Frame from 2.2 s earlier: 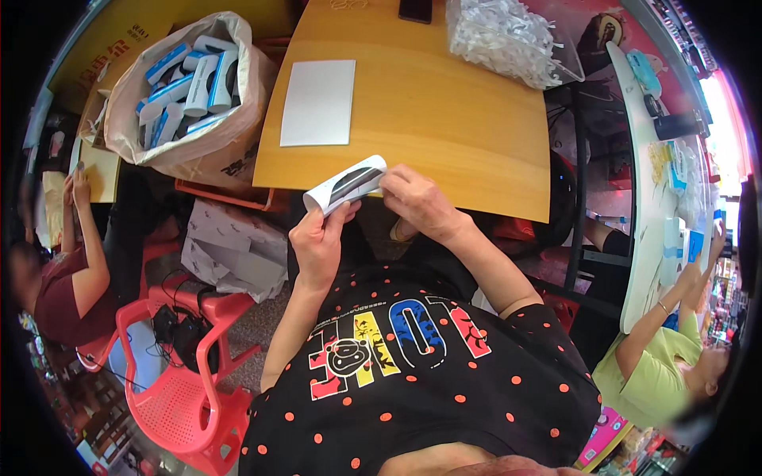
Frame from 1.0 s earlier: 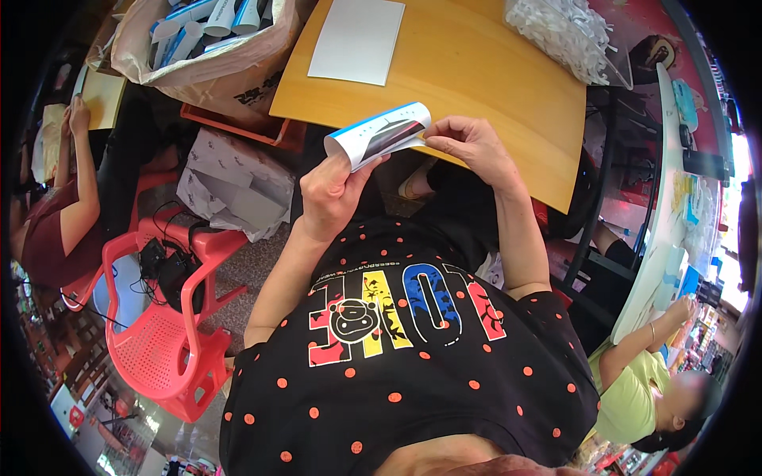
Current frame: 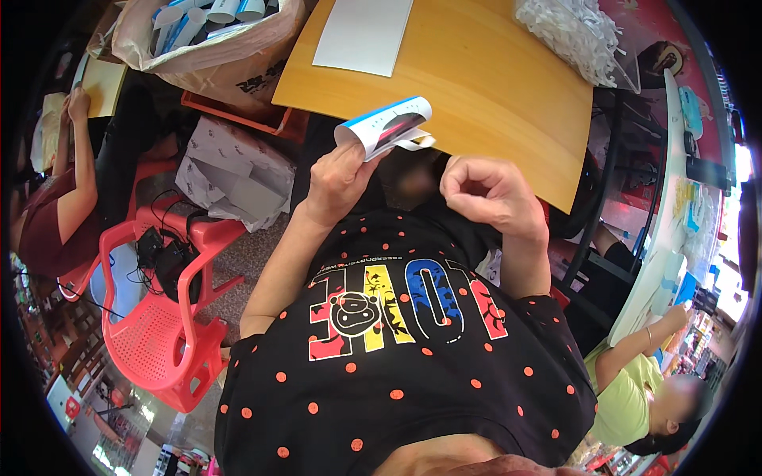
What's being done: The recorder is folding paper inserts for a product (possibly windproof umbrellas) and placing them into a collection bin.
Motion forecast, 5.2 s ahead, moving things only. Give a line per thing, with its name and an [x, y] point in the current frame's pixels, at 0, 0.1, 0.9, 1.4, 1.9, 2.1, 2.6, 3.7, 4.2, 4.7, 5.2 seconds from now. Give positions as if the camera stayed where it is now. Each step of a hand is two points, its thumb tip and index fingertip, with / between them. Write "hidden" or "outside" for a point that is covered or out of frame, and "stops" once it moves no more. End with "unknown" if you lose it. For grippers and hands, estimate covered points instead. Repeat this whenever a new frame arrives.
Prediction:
printed paper umbrella sleeve: [385, 127] [383, 127] [376, 129] [350, 113] [368, 111] [371, 115] [378, 118] [199, 24] [199, 24] [199, 24] hidden
printed paper umbrella sleeve: [363, 32] [363, 32] [363, 32] [363, 32] [363, 32] [363, 32] [363, 32] [363, 32] [363, 32] [369, 7] [372, 124]
left hand: [378, 152]/[377, 136] [379, 153]/[377, 135] [366, 142]/[372, 134] [331, 116]/[343, 114] [353, 119]/[362, 114] [358, 124]/[365, 118] [378, 132]/[376, 125] [186, 46]/[169, 38] [317, 172]/[320, 161] [331, 114]/[354, 110] [340, 135]/[346, 103]
right hand: [447, 192]/[449, 191] [445, 159]/[445, 153] [605, 19]/[595, 7] [448, 101]/[451, 95] [432, 110]/[432, 107] [411, 120]/[410, 108] [407, 124]/[402, 121] [431, 117]/[425, 108] [390, 74]/[387, 31] [423, 44]/[419, 35] [436, 154]/[432, 149]

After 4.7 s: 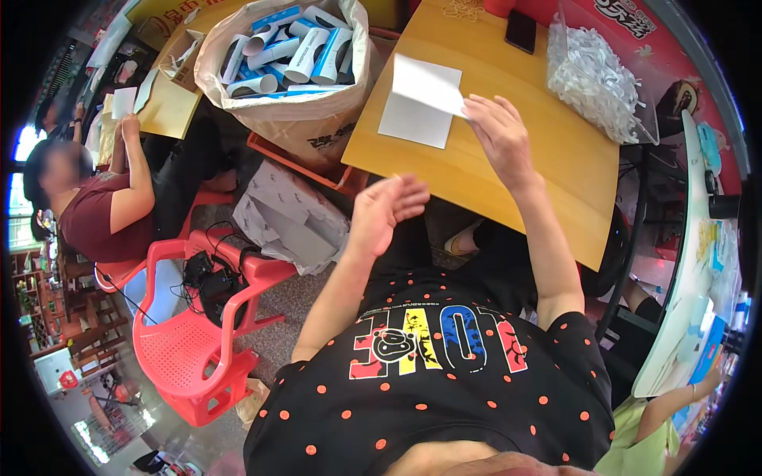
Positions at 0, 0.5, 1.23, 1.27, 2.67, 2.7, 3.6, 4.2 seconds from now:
printed paper umbrella sleeve: [427, 86] [429, 191] [454, 197] [451, 200] [438, 200] [437, 200] [431, 201] [436, 205]
left hand: [393, 179]/[412, 177] [401, 198]/[407, 171] [395, 211]/[402, 200] [401, 213]/[410, 204] [417, 213]/[425, 204] [417, 212]/[427, 203] [411, 209]/[422, 203] [418, 210]/[430, 207]
right hand: [471, 122]/[468, 114] [480, 219]/[477, 214] [491, 194]/[489, 190] [489, 197]/[487, 192] [474, 198]/[472, 194] [474, 197]/[473, 193] [468, 199]/[465, 194] [463, 204]/[461, 199]

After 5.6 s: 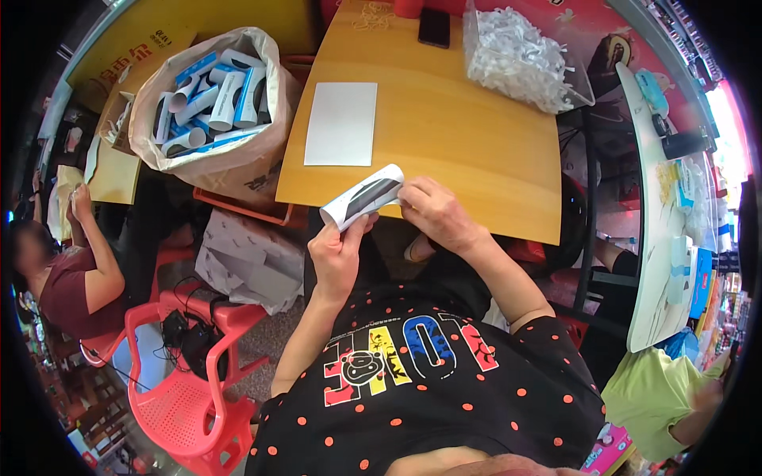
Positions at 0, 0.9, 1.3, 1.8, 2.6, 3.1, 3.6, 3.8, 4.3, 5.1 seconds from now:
left hand: [364, 216]/[365, 204] [362, 224]/[358, 209] [362, 225]/[359, 212] [357, 225]/[351, 213] [362, 228]/[356, 217] stops
right hand: [407, 206]/[407, 200] [416, 188]/[417, 188] [407, 203]/[409, 204] [412, 193]/[412, 195] [406, 203]/[410, 208] [404, 205]/[402, 202] [403, 205]/[401, 204] [400, 205]/[398, 204] [398, 204]/[403, 209] [403, 199]/[404, 202]

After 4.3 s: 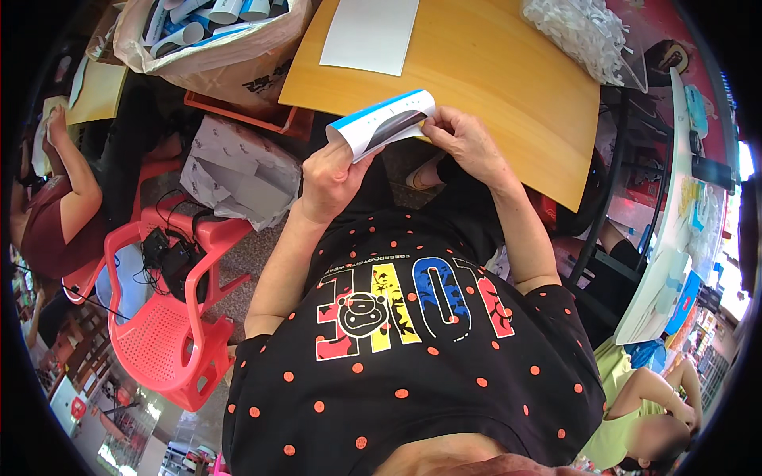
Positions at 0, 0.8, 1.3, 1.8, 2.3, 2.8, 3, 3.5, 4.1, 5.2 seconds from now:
printed paper umbrella sleeve: [382, 124] [385, 124] [390, 123] [385, 113] [373, 102] [380, 101] [381, 106] [386, 108] [388, 124] hidden
left hand: [376, 146]/[374, 131] [380, 146]/[379, 130] [381, 150]/[385, 134] [367, 127]/[374, 116] [349, 109]/[361, 103] [362, 108]/[372, 102] [364, 112]/[373, 106] [392, 117]/[382, 108] [346, 135]/[352, 137] [306, 146]/[308, 134]
right hand: [426, 125]/[429, 131] [433, 121]/[432, 124] [424, 167]/[425, 172] [618, 1]/outside [441, 98]/[444, 93] [435, 96]/[433, 95] [420, 103]/[415, 100] [414, 111]/[411, 107] [425, 126]/[432, 140] [394, 69]/[389, 22]

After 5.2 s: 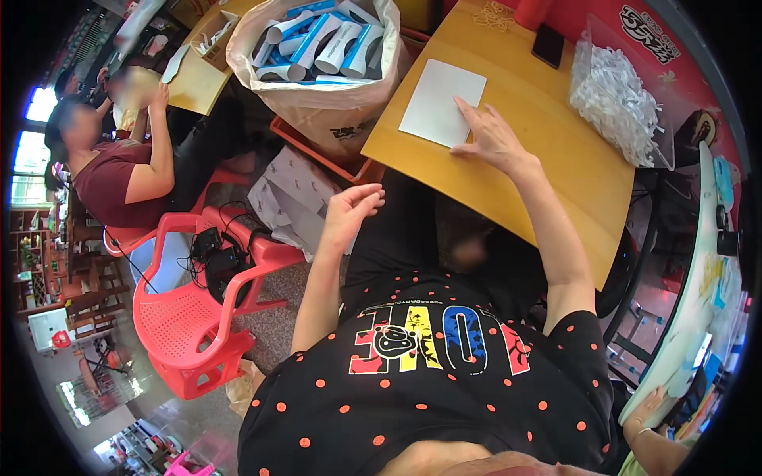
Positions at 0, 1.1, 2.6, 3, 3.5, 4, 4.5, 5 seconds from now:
printed paper umbrella sleeve: [443, 104] [455, 191] [456, 185] [453, 186] [453, 190] [448, 192] stops
left hand: [375, 195]/[378, 186] [418, 191]/[432, 181] [437, 196]/[441, 193] [431, 193]/[441, 192] [429, 193]/[439, 191] [422, 188]/[435, 187] [434, 197]/[443, 191] [433, 198]/[445, 196]
right hand: [457, 145]/[457, 102] [506, 204]/[501, 207] [493, 187]/[496, 187] [488, 187]/[485, 185] [486, 194]/[486, 194] [483, 193]/[477, 195] [487, 190]/[478, 190] [482, 193]/[473, 194]

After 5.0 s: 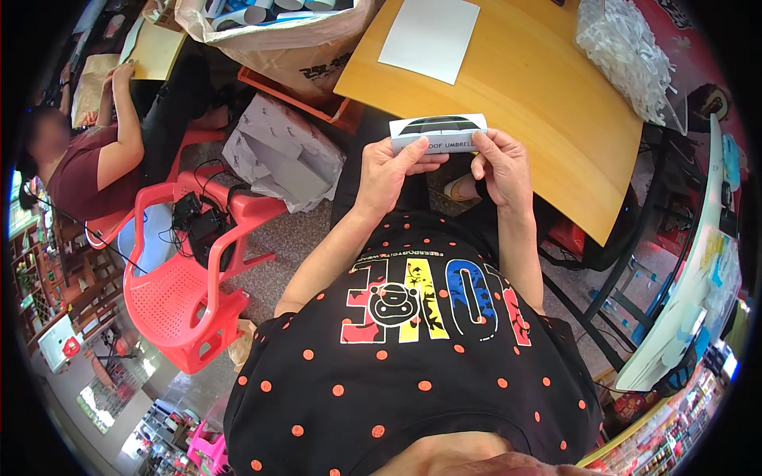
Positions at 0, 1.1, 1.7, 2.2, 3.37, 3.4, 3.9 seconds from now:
printed paper umbrella sleeve: [438, 133] [433, 123] [432, 121] [426, 119] [420, 120] [420, 120] [426, 126]
left hand: [422, 139]/[435, 136] [431, 143]/[431, 130] [427, 144]/[426, 128] [421, 148]/[418, 130] [415, 148]/[412, 131] [416, 148]/[413, 131] [417, 152]/[419, 135]
right hand: [479, 133]/[468, 133] [479, 143]/[479, 136] [474, 138]/[478, 130] [486, 126]/[482, 125] [470, 129]/[468, 127] [468, 130]/[466, 128] [467, 132]/[468, 139]

